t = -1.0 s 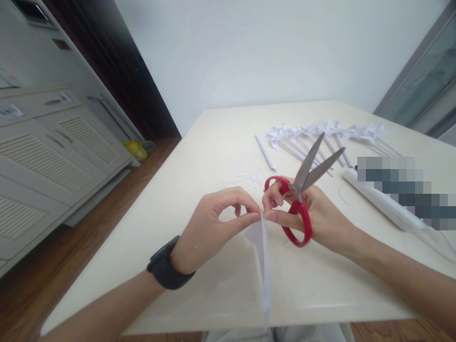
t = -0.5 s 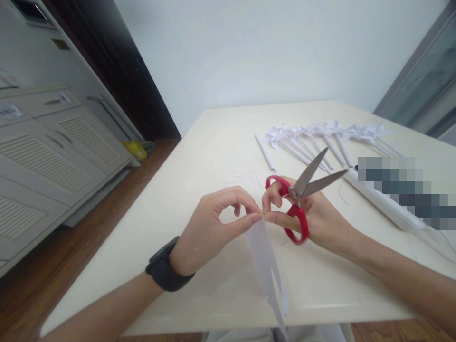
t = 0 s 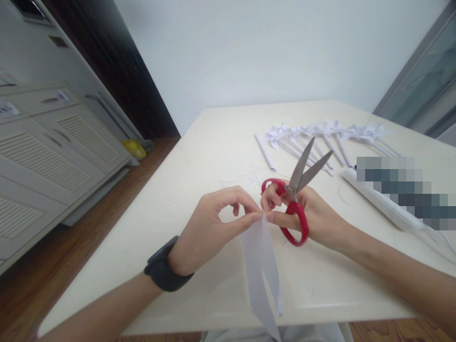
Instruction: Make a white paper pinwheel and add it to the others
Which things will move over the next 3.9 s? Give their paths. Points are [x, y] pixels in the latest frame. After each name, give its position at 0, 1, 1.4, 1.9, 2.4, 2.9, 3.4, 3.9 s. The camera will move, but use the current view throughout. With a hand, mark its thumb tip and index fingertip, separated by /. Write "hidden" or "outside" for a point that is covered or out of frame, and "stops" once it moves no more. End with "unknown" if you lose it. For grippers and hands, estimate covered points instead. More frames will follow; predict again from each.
red-handled scissors: [291, 195] [297, 198] [284, 187] [273, 197] [266, 201] stops
white paper square for pinwheel: [260, 261] [249, 253] [235, 237] [230, 229] [233, 233] [234, 235] [241, 238] [236, 233]
left hand: [260, 214]/[258, 220] [261, 212]/[261, 216] [250, 201]/[251, 207] [244, 192]/[245, 195] [245, 199]/[250, 201] stops
right hand: [267, 221]/[282, 211] [266, 215]/[280, 210] [269, 200]/[282, 207] [267, 211]/[285, 211] [266, 216]/[275, 209] [267, 218]/[275, 209] [267, 215]/[274, 206] [268, 211]/[280, 208]

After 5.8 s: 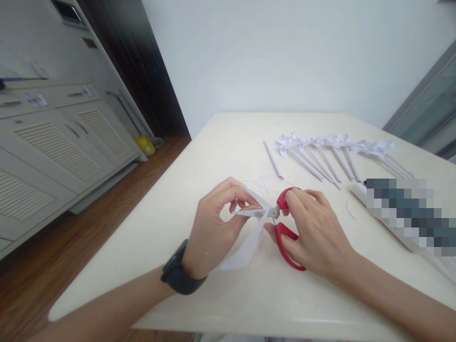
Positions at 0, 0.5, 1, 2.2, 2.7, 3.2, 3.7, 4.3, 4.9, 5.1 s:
red-handled scissors: [275, 212] [276, 211] [288, 195] [317, 204] [306, 197] [311, 186] [294, 193] [294, 210] [298, 203] [298, 203]
white paper square for pinwheel: [247, 244] [245, 243] [248, 235] [255, 248] [259, 246] [274, 235] [260, 217] [260, 216] [265, 220] [263, 218]
left hand: [257, 207]/[258, 213] [258, 205]/[259, 211] [256, 200]/[257, 205] [265, 207]/[264, 212] [279, 232]/[287, 226] [273, 227]/[273, 196] [263, 209]/[254, 183] [264, 210]/[257, 189] [266, 219]/[263, 201] [264, 215]/[261, 201]
right hand: [275, 224]/[285, 219] [276, 223]/[291, 224] [282, 209]/[293, 212] [283, 238]/[303, 226] [284, 230]/[294, 218] [288, 213]/[301, 208] [299, 199]/[302, 194] [300, 216]/[296, 207] [282, 203]/[286, 207] [287, 203]/[286, 206]

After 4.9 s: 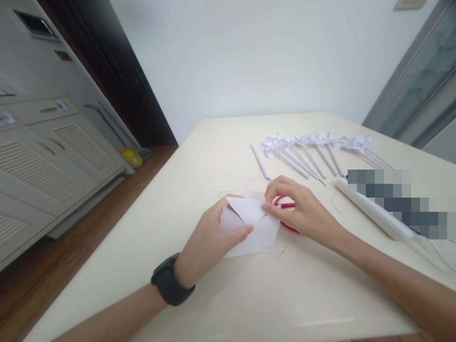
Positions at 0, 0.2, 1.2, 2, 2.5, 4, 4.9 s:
white paper square for pinwheel: [250, 226] [249, 224] [249, 227] [241, 223] [245, 219] [249, 218] [244, 211]
left hand: [251, 224]/[248, 207] [249, 220]/[246, 207] [251, 215]/[252, 217] [246, 212]/[248, 212] [249, 216]/[251, 210] [249, 218]/[247, 207] [241, 209]/[238, 203]
right hand: [266, 206]/[270, 211] [272, 206]/[270, 210] [274, 201]/[271, 206] [262, 217]/[257, 222] [261, 209]/[255, 214] [258, 213]/[258, 215] [283, 213]/[271, 216]

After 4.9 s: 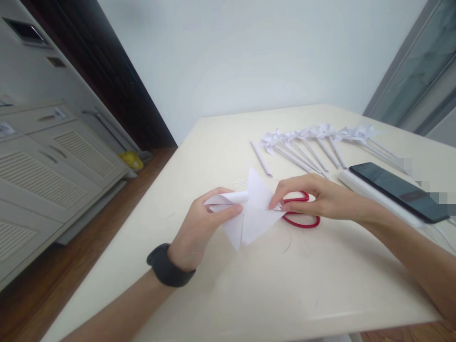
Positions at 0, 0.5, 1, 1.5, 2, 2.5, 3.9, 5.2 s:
white paper square for pinwheel: [247, 208] [246, 207] [251, 213] [255, 217] [252, 221] [252, 222] [253, 217] [242, 206]
left hand: [244, 206]/[241, 200] [243, 206]/[241, 200] [249, 211]/[246, 202] [254, 214]/[251, 208] [254, 218]/[254, 214] [255, 218]/[254, 213] [253, 217]/[250, 204] [243, 203]/[235, 191]
right hand: [286, 208]/[274, 212] [288, 208]/[289, 213] [290, 207]/[286, 207] [284, 216]/[285, 220] [264, 215]/[258, 226] [261, 217]/[256, 212] [262, 218]/[255, 195] [243, 241]/[247, 229]

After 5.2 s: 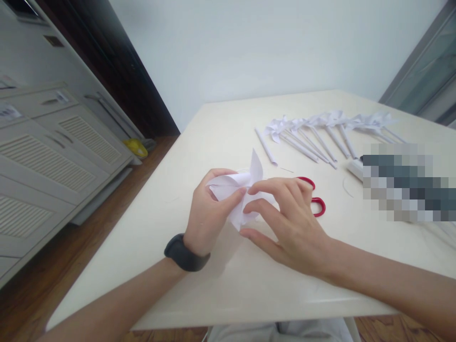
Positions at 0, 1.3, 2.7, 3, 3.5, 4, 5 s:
white paper square for pinwheel: [245, 191] [244, 192] [253, 198] [254, 198] [256, 197] [257, 206] [262, 209]
left hand: [246, 188]/[238, 177] [246, 190]/[239, 179] [253, 201]/[248, 186] [255, 202]/[250, 182] [255, 199]/[247, 180] [258, 210]/[257, 192] [266, 217]/[266, 194]
right hand: [245, 225]/[250, 214] [259, 215]/[253, 222] [264, 197]/[261, 199] [264, 198]/[262, 200] [267, 195]/[269, 167] [263, 203]/[255, 197] [259, 205]/[254, 210]

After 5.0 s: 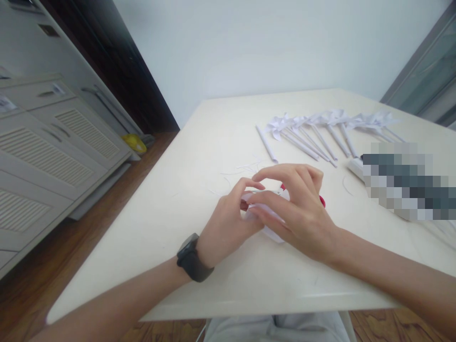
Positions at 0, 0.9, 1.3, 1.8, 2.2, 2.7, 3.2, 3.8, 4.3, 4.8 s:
white paper square for pinwheel: [262, 205] [255, 194] [253, 189] stops
left hand: [266, 213]/[267, 191] [263, 204]/[254, 179] [262, 205]/[251, 177] [261, 202]/[248, 175] [263, 200]/[255, 179] [261, 196]/[248, 172] [257, 201]/[256, 174] [261, 201]/[254, 173] [262, 199]/[249, 173] [261, 197]/[249, 173]
right hand: [260, 201]/[254, 205] [260, 204]/[255, 205] [260, 211]/[257, 211] [262, 209]/[256, 212] [269, 194]/[266, 197] [275, 197]/[273, 203] [274, 192]/[272, 199] [273, 190]/[270, 199] [269, 191]/[269, 199] [268, 193]/[271, 199]

